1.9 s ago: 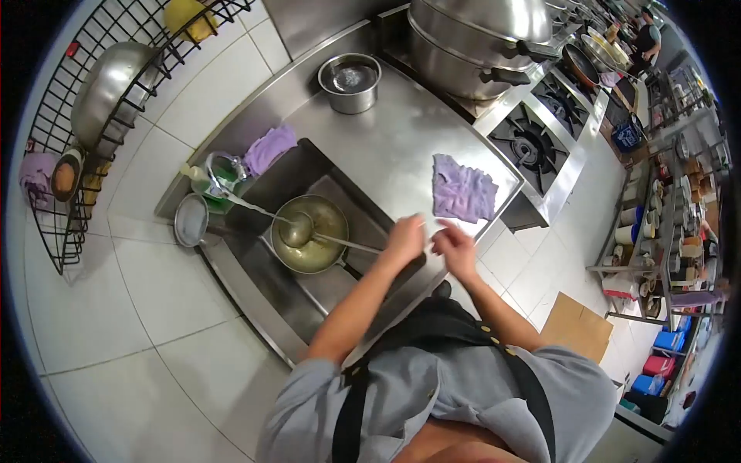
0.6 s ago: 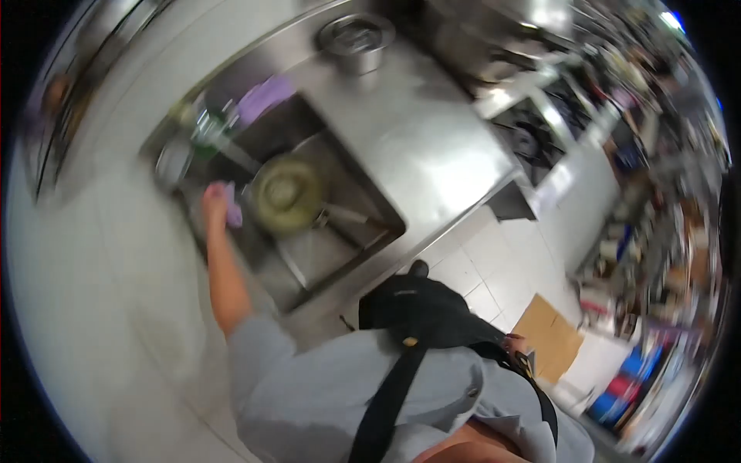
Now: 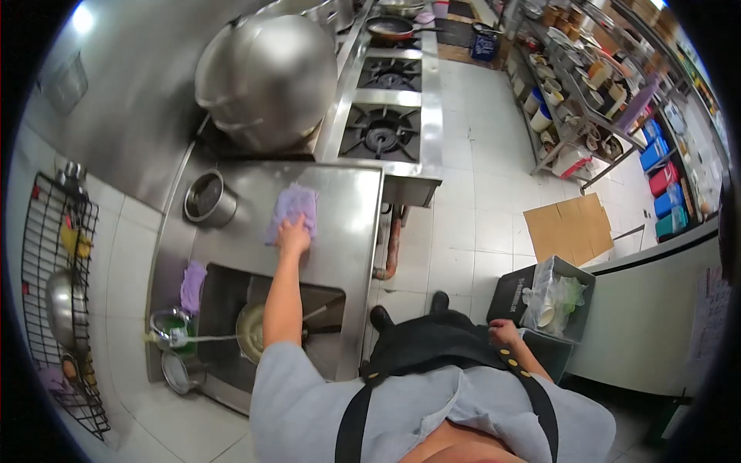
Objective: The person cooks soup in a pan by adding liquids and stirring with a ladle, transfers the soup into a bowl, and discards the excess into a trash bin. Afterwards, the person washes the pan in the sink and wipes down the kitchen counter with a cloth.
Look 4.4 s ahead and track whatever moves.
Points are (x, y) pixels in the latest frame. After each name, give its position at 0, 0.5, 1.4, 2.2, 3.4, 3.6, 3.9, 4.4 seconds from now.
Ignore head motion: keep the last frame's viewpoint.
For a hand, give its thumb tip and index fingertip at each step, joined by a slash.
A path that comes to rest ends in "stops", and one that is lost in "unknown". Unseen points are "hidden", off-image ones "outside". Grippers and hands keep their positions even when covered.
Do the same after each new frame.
purple cleaning cloth: (293, 212) (338, 218) (331, 224) stops
domed steel steamer lid: (264, 67) (264, 67) (259, 55) (200, 60) (244, 40) (245, 42) (267, 42) (260, 51)
perforated steel steamer tier: (269, 119) (269, 119) (269, 119) (269, 119) (267, 72) (268, 75) (278, 84) (280, 88)
left hand: (307, 230)/(302, 216) (345, 231)/(340, 216) (233, 18)/(227, 19) (164, 27)/(164, 33) (300, 23)/(269, 16) (300, 24)/(270, 17) (321, 53)/(299, 42) (309, 47)/(296, 50)
right hand: (487, 332)/(486, 325) (649, 401)/(639, 415) (498, 249)/(496, 244) (495, 230)/(496, 232) (541, 277)/(539, 274) (537, 288)/(535, 286) (532, 296)/(530, 295) (499, 260)/(498, 259)

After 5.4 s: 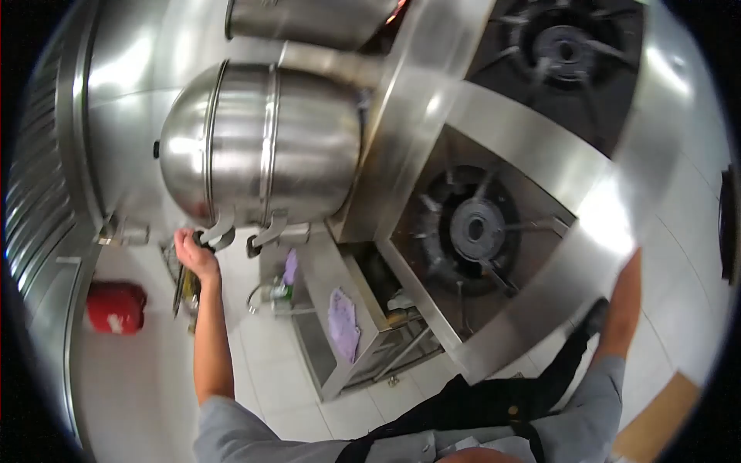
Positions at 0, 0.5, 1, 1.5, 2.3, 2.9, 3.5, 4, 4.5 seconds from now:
perforated steel steamer tier: (243, 145) (233, 146) (280, 135) stops
black-handled soup pan: hidden hidden (237, 351) (358, 303) (335, 343) (355, 339) stops
long-handled metal saucepan: hidden hidden (654, 340) outside (304, 310) (329, 297) stops
left hand: (189, 234)/(194, 233) (187, 239)/(193, 236) (254, 311)/(236, 304) (386, 320)/(392, 320) (326, 359)/(331, 358) (294, 317)/(299, 315) (209, 457)/(205, 458) outside outside
right hand: (634, 203)/(630, 200) (626, 200)/(623, 203) (611, 365)/(611, 370) outside (316, 330)/(314, 327) (307, 340)/(311, 328) (418, 462)/(428, 454) outside outside

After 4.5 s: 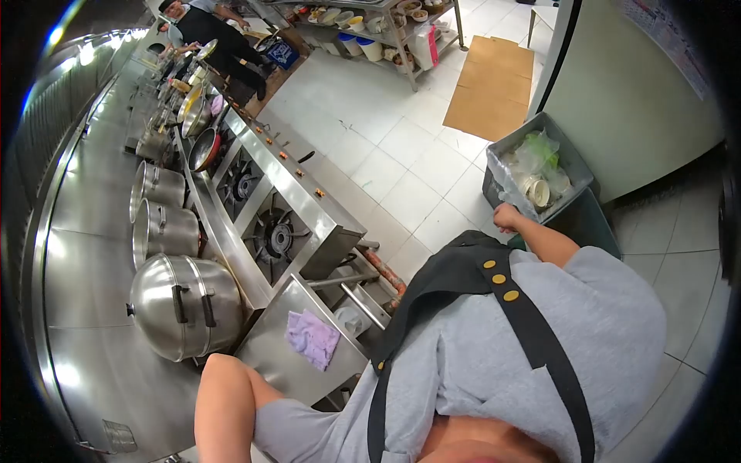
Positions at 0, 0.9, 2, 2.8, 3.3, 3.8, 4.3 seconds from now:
purple cleaning cloth: (313, 338) (299, 316) (334, 349) (251, 382) (296, 369) (314, 334) (297, 310)
left hand: (418, 384)/(422, 371) (304, 307)/(292, 299) (342, 384)/(342, 379) (235, 396)/(228, 390) (311, 401)/(304, 395) (320, 337)/(307, 332) (302, 296)/(291, 291)
right hand: (497, 223)/(495, 223) (485, 267)/(484, 267) (397, 322)/(391, 312) (217, 380)/(210, 373) (312, 376)/(304, 375) (347, 331)/(341, 321) (513, 308)/(514, 311)

